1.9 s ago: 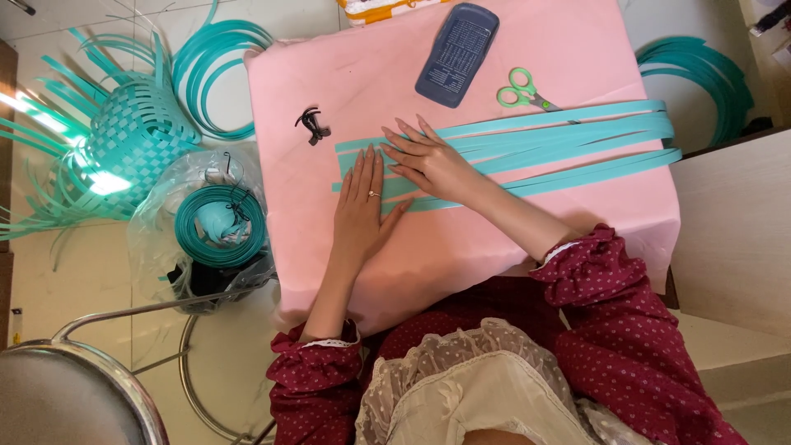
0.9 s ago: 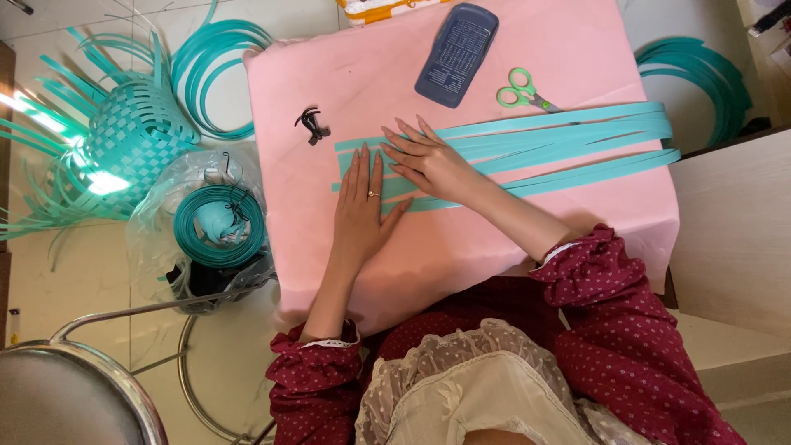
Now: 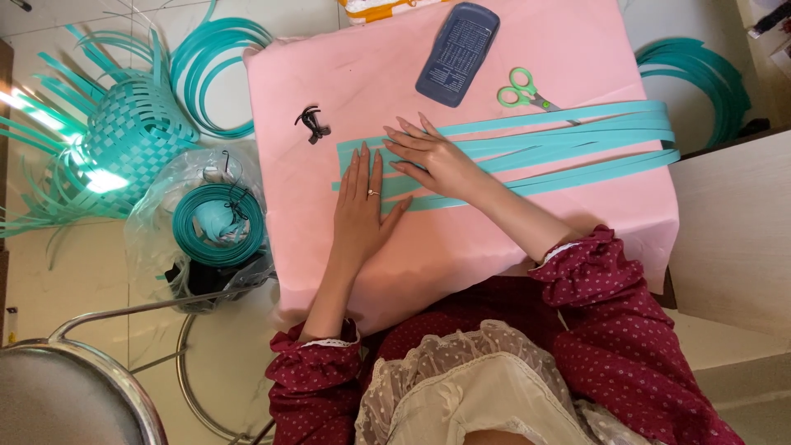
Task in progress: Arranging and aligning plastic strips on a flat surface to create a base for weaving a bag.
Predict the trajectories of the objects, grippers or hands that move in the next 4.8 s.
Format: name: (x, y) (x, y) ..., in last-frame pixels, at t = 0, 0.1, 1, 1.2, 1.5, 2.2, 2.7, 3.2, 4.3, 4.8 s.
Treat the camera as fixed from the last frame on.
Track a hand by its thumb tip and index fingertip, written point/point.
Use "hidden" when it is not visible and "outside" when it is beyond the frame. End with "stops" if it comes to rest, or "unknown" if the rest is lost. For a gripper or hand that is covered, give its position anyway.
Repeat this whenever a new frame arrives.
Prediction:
right hand: (394, 166)/(383, 146) (396, 164)/(385, 147) (397, 166)/(383, 147) (389, 194)/(374, 174) (397, 209)/(378, 193) (405, 204)/(389, 190) (401, 225)/(389, 190) (394, 205)/(388, 195) (392, 214)/(383, 199) (433, 137)/(428, 129)

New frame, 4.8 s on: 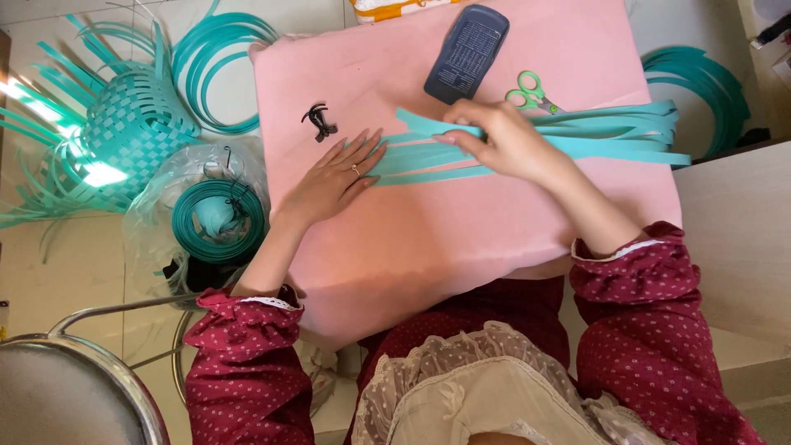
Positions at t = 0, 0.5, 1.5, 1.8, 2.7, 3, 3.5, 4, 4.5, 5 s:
bunch of long teal plastic strips: (514, 143) (522, 141) (522, 158) (522, 161) stops
right hand: (445, 136)/(440, 128) (619, 94)/(613, 77) (392, 207)/(392, 198) (389, 207)/(391, 195) (463, 241)/(446, 214) (465, 248)/(444, 228) (467, 249)/(448, 239) (475, 251)/(460, 250) (473, 247)/(469, 239) (473, 224)/(477, 197)

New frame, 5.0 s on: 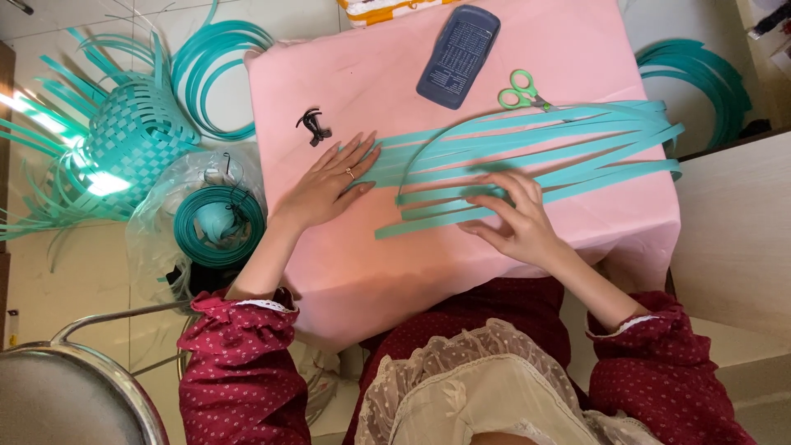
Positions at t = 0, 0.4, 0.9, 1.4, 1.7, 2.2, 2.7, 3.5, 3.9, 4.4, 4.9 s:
left hand: (369, 187)/(382, 152) (370, 188)/(383, 152) (373, 188)/(383, 151) (387, 193)/(381, 147) (390, 195)/(381, 147) (385, 192)/(379, 147) (390, 195)/(381, 147) (392, 194)/(382, 147) (390, 195)/(382, 148) (342, 183)/(330, 141) (395, 189)/(384, 154)
right hand: (465, 224)/(468, 196) (446, 243)/(437, 199) (410, 243)/(400, 192) (409, 242)/(399, 192) (463, 182)/(446, 163) (584, 89)/(591, 85) (436, 230)/(429, 231) (398, 243)/(378, 229) (380, 227)/(379, 176) (378, 213)/(376, 163) (394, 203)/(395, 152)

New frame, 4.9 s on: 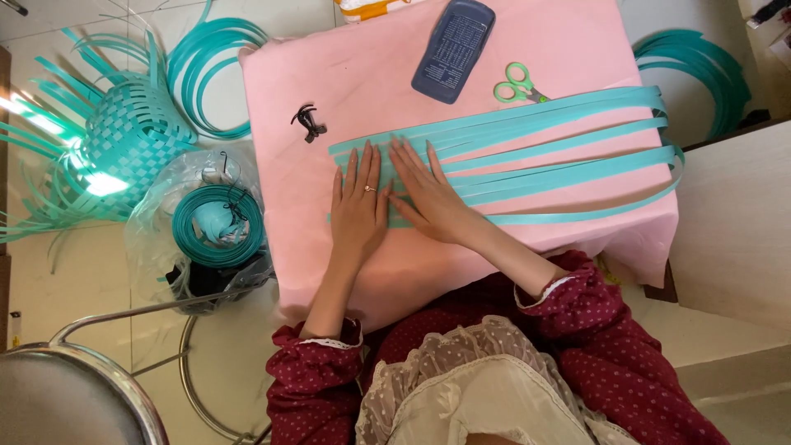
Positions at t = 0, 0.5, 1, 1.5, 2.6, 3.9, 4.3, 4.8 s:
left hand: (390, 188)/(378, 153) (394, 185)/(377, 148) (430, 177)/(415, 136) (409, 184)/(391, 145) (411, 187)/(396, 148) unknown
right hand: (388, 203)/(388, 151) (431, 183)/(445, 119) (437, 173)/(449, 118) (558, 161)/(574, 112) (528, 167)/(523, 127) (537, 158)/(543, 113) (540, 165)/(547, 118) (487, 179)/(492, 125)

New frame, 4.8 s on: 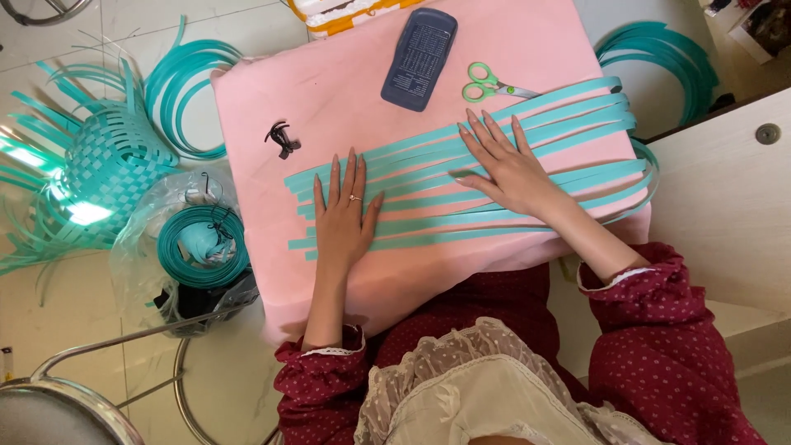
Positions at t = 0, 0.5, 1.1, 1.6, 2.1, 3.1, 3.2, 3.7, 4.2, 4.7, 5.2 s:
left hand: (382, 196)/(363, 158) (382, 197)/(362, 160) (379, 198)/(357, 161) (378, 196)/(356, 160) (395, 205)/(358, 159) stops
right hand: (457, 182)/(458, 129) (423, 201)/(421, 142) (425, 183)/(418, 150) (436, 222)/(425, 184) (446, 202)/(441, 152) (563, 177)/(569, 134) (577, 170)/(587, 123) (610, 189)/(612, 151) (557, 194)/(557, 177) (545, 182)/(547, 162) (537, 174)/(536, 163)

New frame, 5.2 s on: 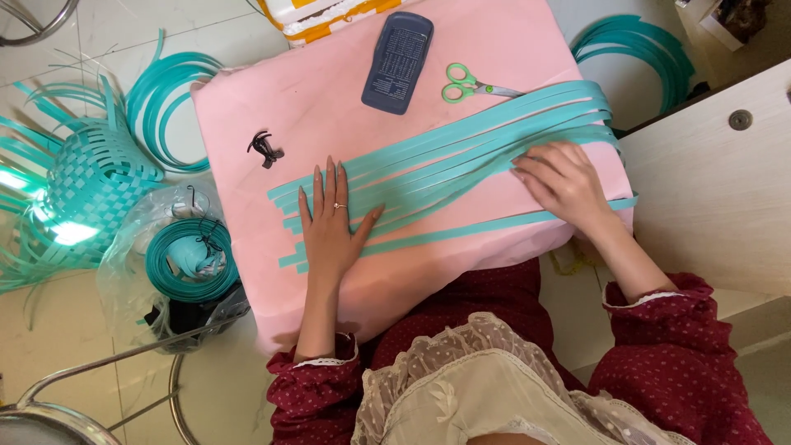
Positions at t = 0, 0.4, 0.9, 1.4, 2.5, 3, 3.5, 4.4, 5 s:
right hand: (519, 172)/(517, 161) (505, 184)/(508, 165) (542, 143)/(547, 129) (561, 167)/(560, 159) (675, 191)/(666, 151) (518, 175)/(522, 162) (526, 187)/(539, 182) (542, 180)/(555, 180) (548, 175)/(563, 168)

